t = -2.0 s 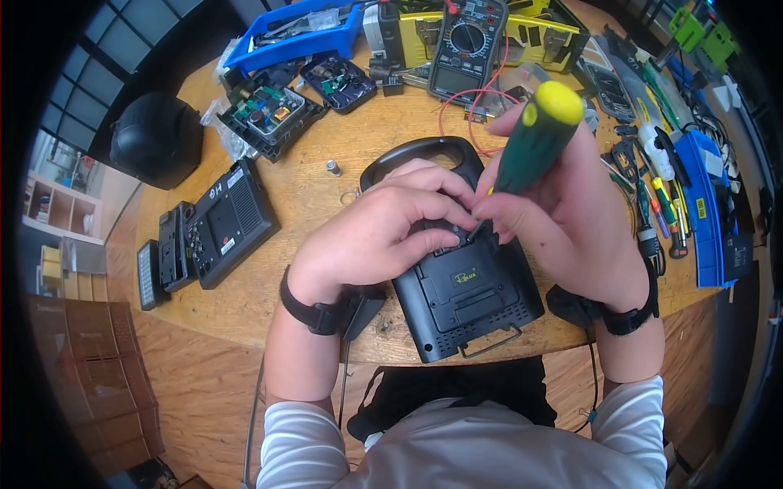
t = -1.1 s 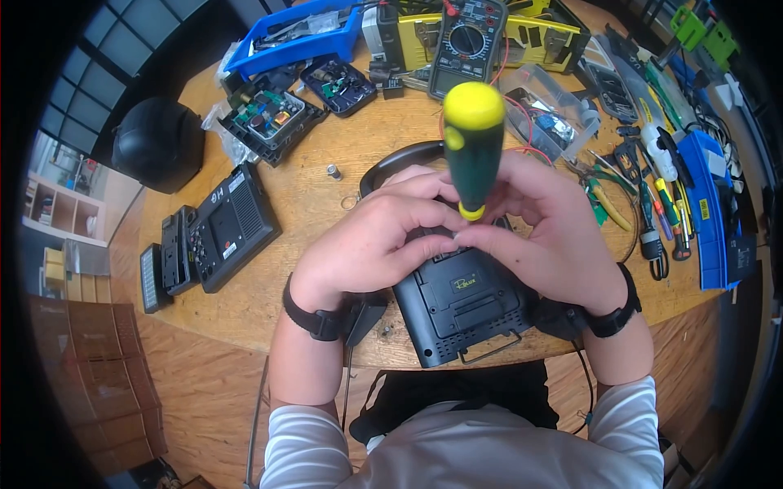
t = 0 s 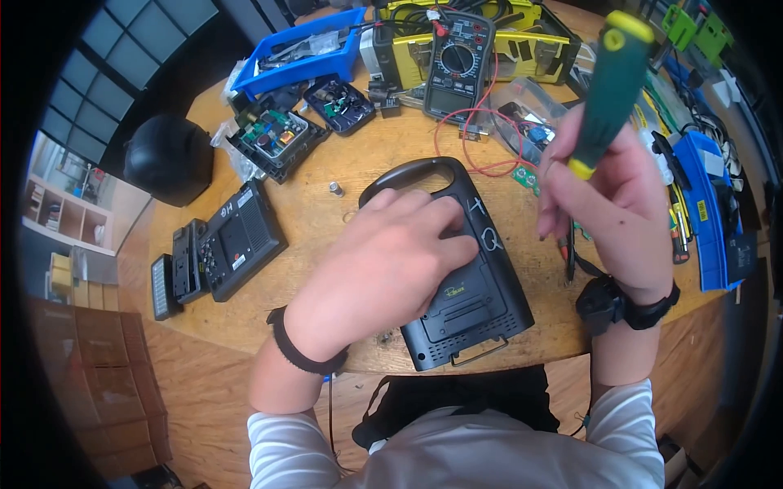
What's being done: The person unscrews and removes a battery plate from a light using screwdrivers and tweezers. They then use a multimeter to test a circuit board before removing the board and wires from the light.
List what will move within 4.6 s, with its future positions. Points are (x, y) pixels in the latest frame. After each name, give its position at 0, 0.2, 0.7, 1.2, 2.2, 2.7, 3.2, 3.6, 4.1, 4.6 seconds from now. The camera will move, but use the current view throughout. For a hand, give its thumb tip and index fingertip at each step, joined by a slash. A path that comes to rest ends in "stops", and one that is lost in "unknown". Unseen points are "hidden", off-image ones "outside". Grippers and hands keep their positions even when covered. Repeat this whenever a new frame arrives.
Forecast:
green and yellow screwdriver: (596, 128) (658, 102) (650, 109) (518, 164) (478, 181) (446, 171) (440, 178) (476, 177) (514, 144) (497, 155)
left hand: (440, 266)/(460, 253) (449, 275)/(474, 254) (462, 260)/(459, 242) (444, 267)/(455, 239) (448, 271)/(456, 243) (449, 271)/(460, 239) (444, 273)/(457, 240) (444, 269)/(455, 237) (450, 267)/(466, 252) (439, 273)/(448, 243)
right hand: (548, 160)/(553, 135) (603, 128)/(608, 101) (611, 116)/(584, 62) (498, 204)/(494, 130) (478, 211)/(443, 116) (460, 215)/(430, 129) (450, 241)/(421, 160) (479, 215)/(443, 132) (525, 167)/(476, 109) (498, 160)/(462, 136)

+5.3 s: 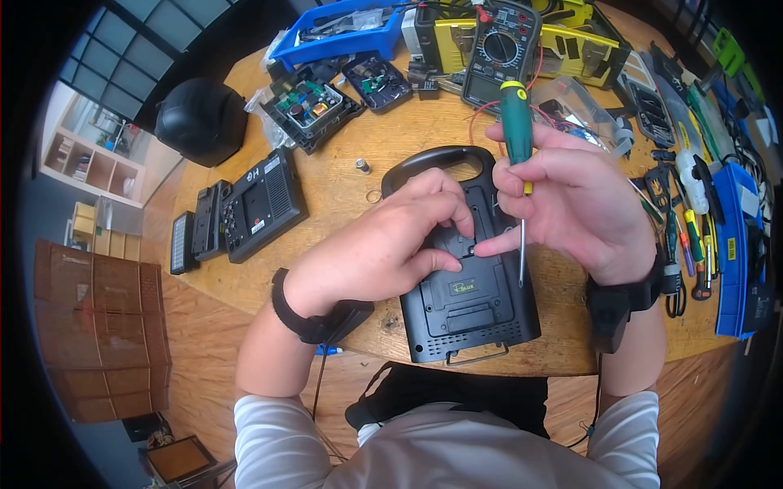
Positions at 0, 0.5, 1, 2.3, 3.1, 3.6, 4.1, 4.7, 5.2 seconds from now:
green and yellow screwdriver: (521, 156) (546, 132) (488, 161) (488, 162) (462, 174) (460, 166) (476, 160) (477, 207) (572, 98)
left hand: (453, 269)/(464, 238) (453, 267)/(464, 238) (458, 263)/(473, 234) (456, 264)/(470, 238) (460, 265)/(476, 229) (454, 265)/(471, 234) (454, 261)/(480, 216) (458, 267)/(472, 239) (460, 262)/(475, 252)
right hand: (519, 164)/(484, 133) (538, 142)/(503, 114) (470, 216)/(464, 130) (483, 212)/(464, 125) (474, 232)/(443, 146) (463, 229)/(445, 134) (460, 223)/(446, 122) (503, 221)/(448, 178) (580, 121)/(537, 50)

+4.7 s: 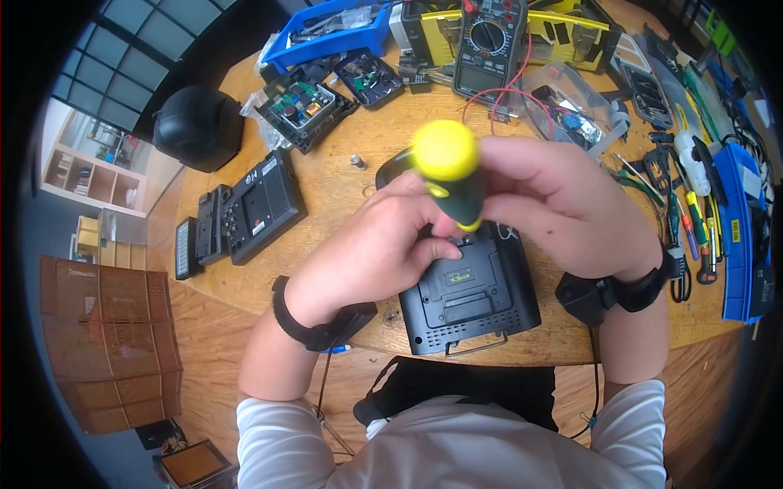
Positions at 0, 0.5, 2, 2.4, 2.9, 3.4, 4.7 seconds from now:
green and yellow screwdriver: (458, 193) (544, 79) (567, 125) (658, 161) (550, 256) (547, 243) (547, 243)
black tweezers: hidden hidden hidden (617, 276) (617, 276) (614, 272) (619, 235)
left hand: (452, 257)/(465, 228) (453, 251)/(467, 241) (444, 259)/(459, 216) stops
right hand: (489, 207)/(431, 167) (558, 99)/(512, 32) (552, 103)/(518, 52) (689, 135)/(691, 79) (547, 272)/(556, 271) (614, 287)/(622, 277) (621, 242)/(616, 242)

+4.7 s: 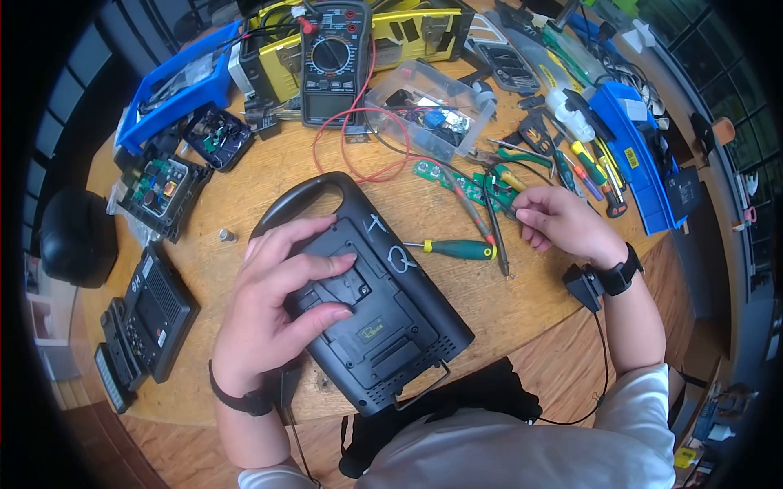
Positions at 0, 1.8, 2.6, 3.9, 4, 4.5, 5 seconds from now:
black tweezers: (519, 214) (381, 286) (384, 286) stops
right hand: (522, 219)/(516, 219) (422, 290)/(415, 273) (424, 288)/(418, 274) (425, 292)/(417, 277) (426, 292)/(416, 278) (427, 290)/(418, 278) (419, 300)/(413, 285)

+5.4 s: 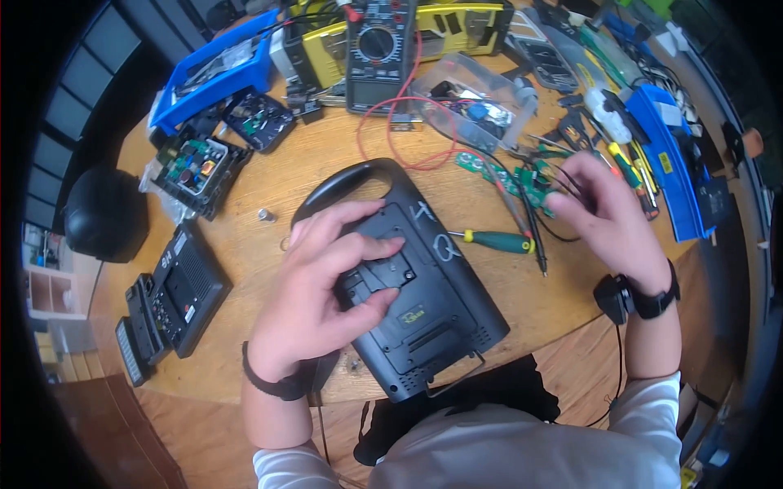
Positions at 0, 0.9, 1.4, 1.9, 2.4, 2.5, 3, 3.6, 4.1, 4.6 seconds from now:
green and yellow screwdriver: (487, 238) (487, 240) (541, 147) (425, 186) (421, 191) (423, 197) (377, 244) (382, 218) (380, 198) (364, 213)
black tweezers: (570, 189) (618, 149) (677, 91) (510, 109) (503, 117) (506, 126) (487, 305) (565, 208) (534, 151) (544, 154)
right hand: (551, 204)/(564, 190) (521, 259)/(522, 232) (585, 100)/(544, 10) (433, 148)/(387, 53) (431, 158)/(381, 78) (427, 166)/(374, 81) (410, 256)/(376, 172) (394, 228)/(351, 113) (381, 230)/(328, 128) (378, 225)/(336, 77)

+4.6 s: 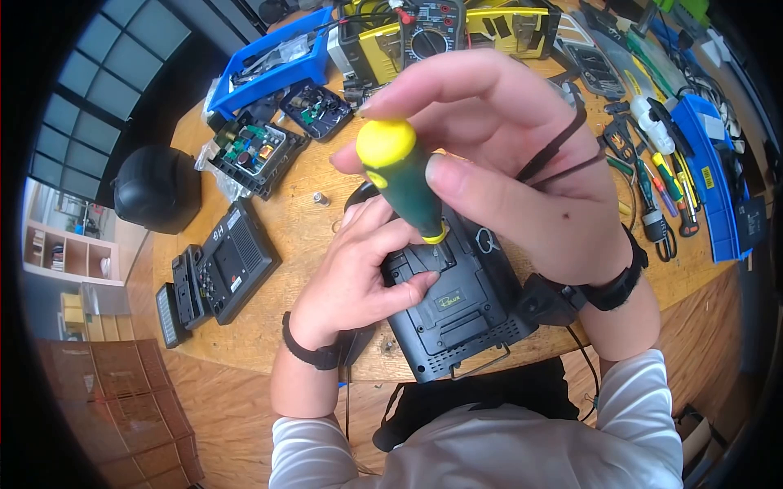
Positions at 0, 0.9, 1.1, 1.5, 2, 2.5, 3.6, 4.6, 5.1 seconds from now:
green and yellow screwdriver: (410, 193) (402, 181) (416, 150) (496, 171) (480, 205) (480, 205) (480, 205) (480, 205) hidden
black tweezers: (557, 149) (522, 167) (521, 147) (505, 140) (497, 239) (480, 254) (475, 258) (510, 237) (468, 229)
right hand: (419, 200)/(389, 83) (411, 216)/(364, 103) (434, 154)/(399, 43) (483, 154)/(490, 117) (510, 234)/(503, 217) (494, 270)/(491, 250) (494, 269)/(496, 257) (496, 258)/(496, 234) (457, 272)/(444, 230)

